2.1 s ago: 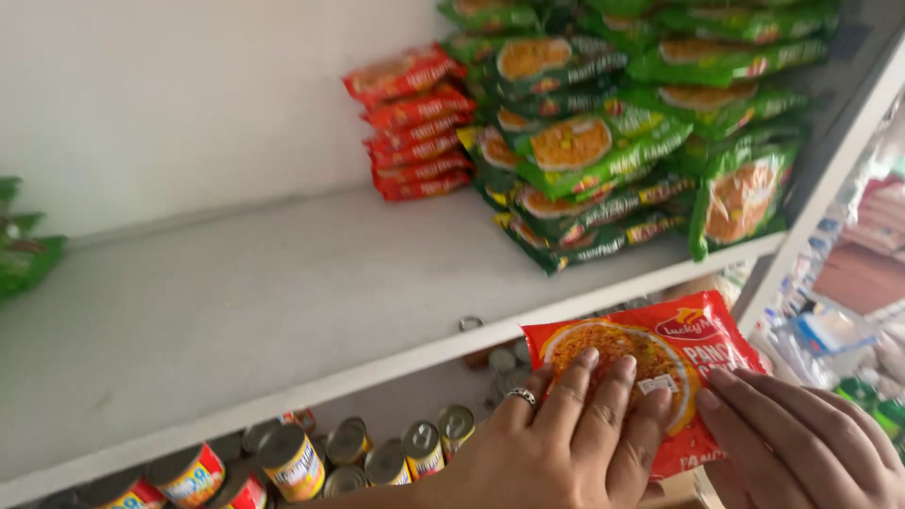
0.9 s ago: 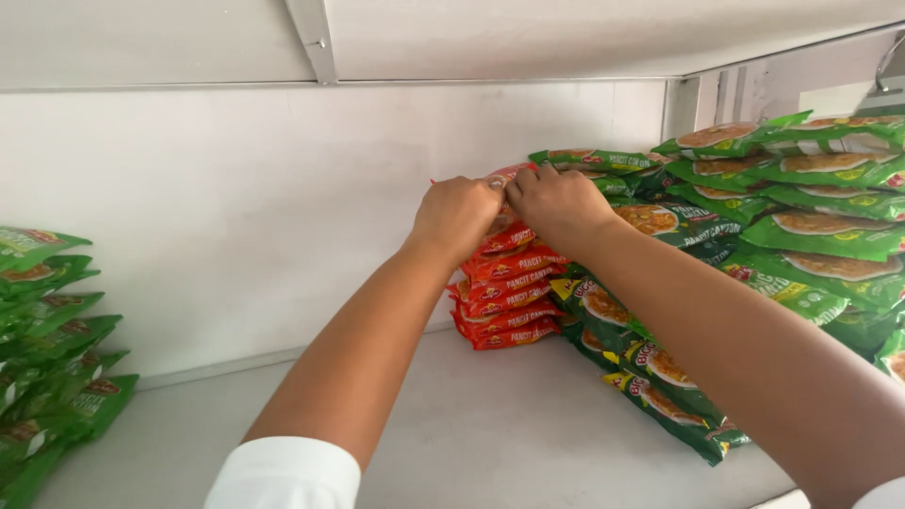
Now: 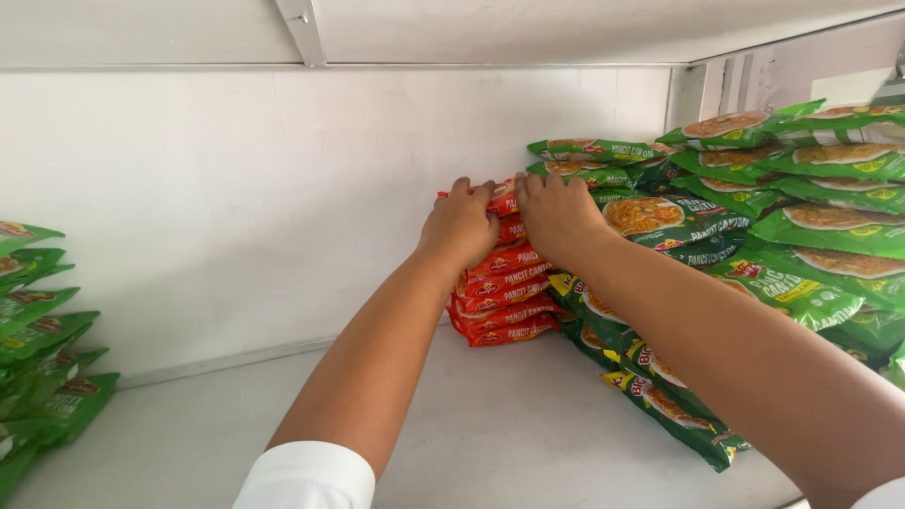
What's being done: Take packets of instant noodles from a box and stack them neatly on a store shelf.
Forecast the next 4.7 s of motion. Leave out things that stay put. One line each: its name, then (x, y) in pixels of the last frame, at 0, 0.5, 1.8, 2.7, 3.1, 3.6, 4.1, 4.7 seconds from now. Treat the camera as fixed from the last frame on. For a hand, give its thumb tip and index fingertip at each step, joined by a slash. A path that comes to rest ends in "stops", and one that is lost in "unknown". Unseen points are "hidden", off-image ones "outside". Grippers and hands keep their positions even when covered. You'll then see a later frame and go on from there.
left hand: (490, 221)/(491, 185) (520, 233)/(490, 159) outside outside outside outside outside outside
right hand: (538, 221)/(525, 172) (547, 225)/(526, 172) outside outside outside outside outside outside

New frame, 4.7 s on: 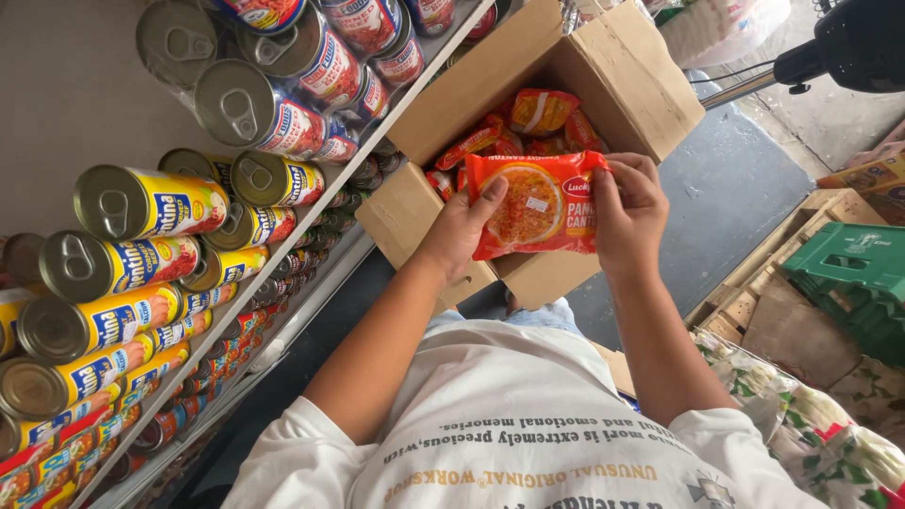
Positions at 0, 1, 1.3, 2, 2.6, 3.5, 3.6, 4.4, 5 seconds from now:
red instant noodle packet: (534, 204) (537, 199) (526, 187) (539, 204) (562, 230) (544, 305) (547, 314) hidden hidden
left hand: (499, 183)/(519, 181) (470, 168)/(499, 176) (451, 160)/(488, 161) (533, 274)/(480, 170) (512, 220)/(524, 164) (499, 294)/(520, 242) (499, 343)/(514, 259) unknown
right hand: (600, 170)/(595, 166) (653, 141)/(653, 143) (528, 248)/(538, 208) (589, 219)/(588, 183) (637, 197)/(688, 131) (619, 283)/(600, 234) (653, 258)/(624, 216) unknown

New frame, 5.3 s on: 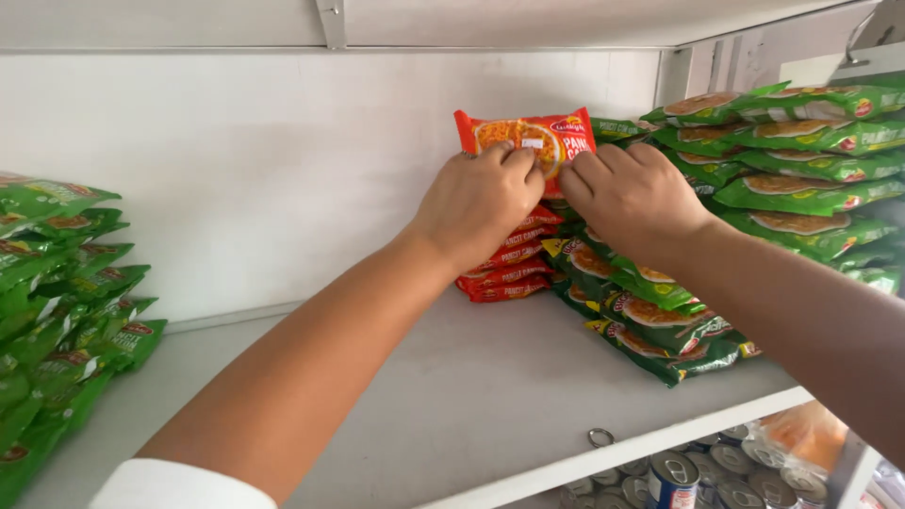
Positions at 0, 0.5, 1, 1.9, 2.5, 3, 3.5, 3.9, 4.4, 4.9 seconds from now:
red instant noodle packet: (527, 148) (488, 113) (507, 145) (504, 151) (501, 153) (473, 160) hidden hidden hidden hidden
left hand: (518, 189)/(523, 183) (480, 134)/(487, 131) (486, 149)/(490, 149) (480, 170)/(493, 131) (505, 196)/(488, 124) (554, 201)/(561, 135) outside/(780, 463) outside outside outside
right hand: (587, 205)/(577, 179) (540, 144)/(533, 132) (532, 151)/(517, 127) (542, 171)/(528, 140) (541, 174)/(520, 131) (597, 191)/(572, 139) outside/(789, 484) outside outside outside

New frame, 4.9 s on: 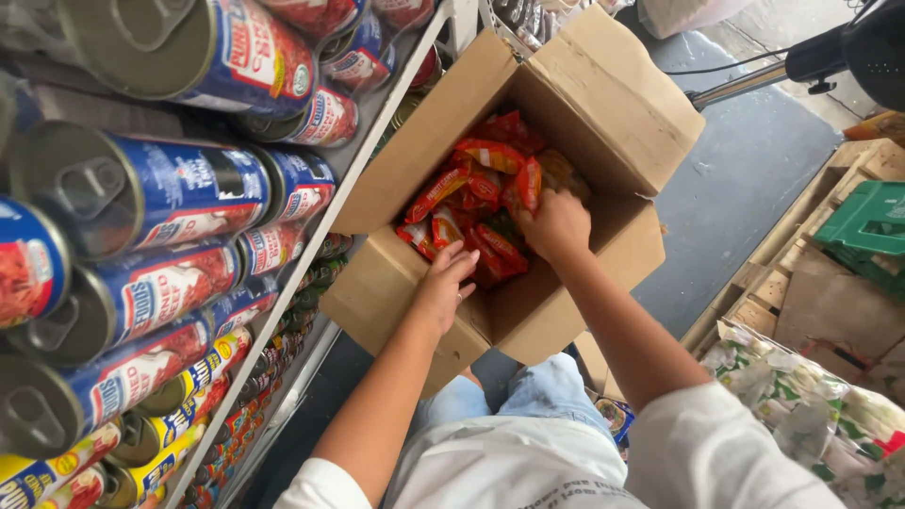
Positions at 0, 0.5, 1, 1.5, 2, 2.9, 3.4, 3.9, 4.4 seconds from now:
red instant noodle packet: (527, 185) (493, 281) (497, 257) (474, 302) (473, 305) (461, 295) (477, 294) (429, 321) outside
left hand: (474, 254)/(466, 242) (467, 245)/(474, 235) (453, 298)/(458, 278) (413, 281)/(422, 270) (398, 270)/(409, 280) (370, 268)/(369, 278) (414, 312)/(433, 286) (362, 336)/(386, 304) outside
right hand: (522, 215)/(543, 205) (526, 245)/(516, 237) (547, 237)/(542, 236) (536, 272)/(510, 253) (517, 282)/(504, 262) (506, 265)/(490, 252) (556, 243)/(527, 242) (460, 432)/(458, 385) outside

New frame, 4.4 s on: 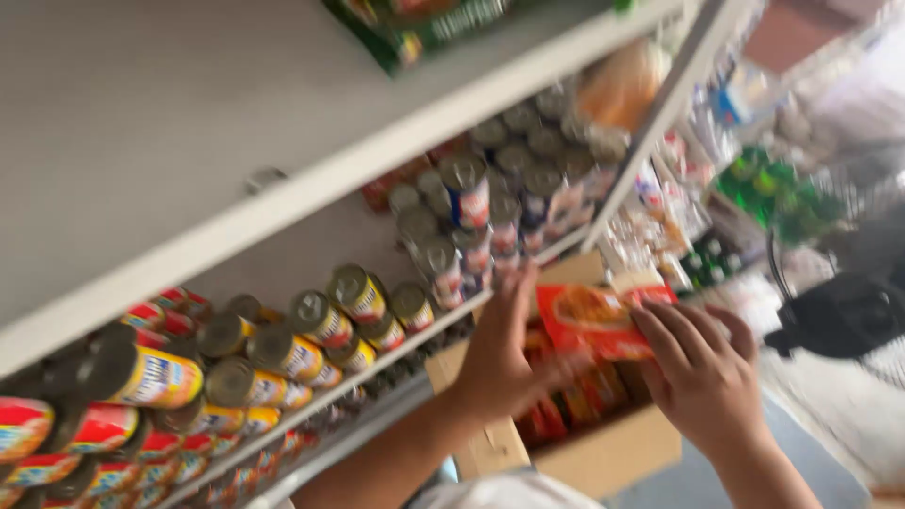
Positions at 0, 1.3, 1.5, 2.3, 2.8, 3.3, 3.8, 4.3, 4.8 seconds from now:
red instant noodle packet: (601, 320) hidden hidden outside outside outside outside hidden hidden

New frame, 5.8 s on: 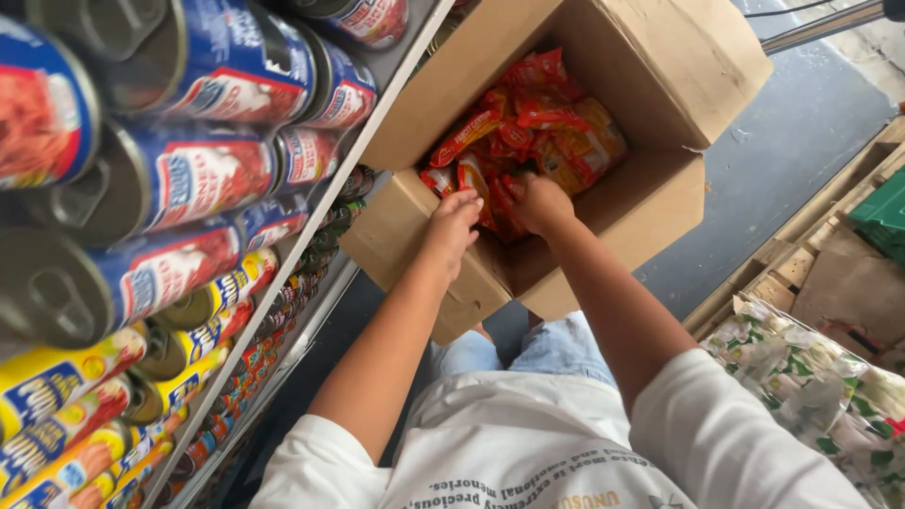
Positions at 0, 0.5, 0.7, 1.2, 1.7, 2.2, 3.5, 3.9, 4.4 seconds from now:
red instant noodle packet: (506, 205) (509, 207) (518, 206) (532, 229) (520, 227) (550, 250) (542, 268) (544, 370) (543, 347)
left hand: (478, 200)/(476, 190) (476, 206)/(473, 193) (476, 202)/(470, 188) (514, 219)/(502, 204) (466, 224)/(467, 213) (482, 234)/(481, 234) (482, 249)/(502, 238) (524, 286)/(548, 253) (563, 442)/(576, 412)
right hand: (512, 201)/(522, 186) (519, 199)/(518, 190) (532, 200)/(526, 186) (549, 205)/(537, 194) (587, 218)/(561, 199) (608, 205)/(572, 201) (667, 247)/(629, 234) (581, 341)/(536, 343) (611, 345)/(618, 334)

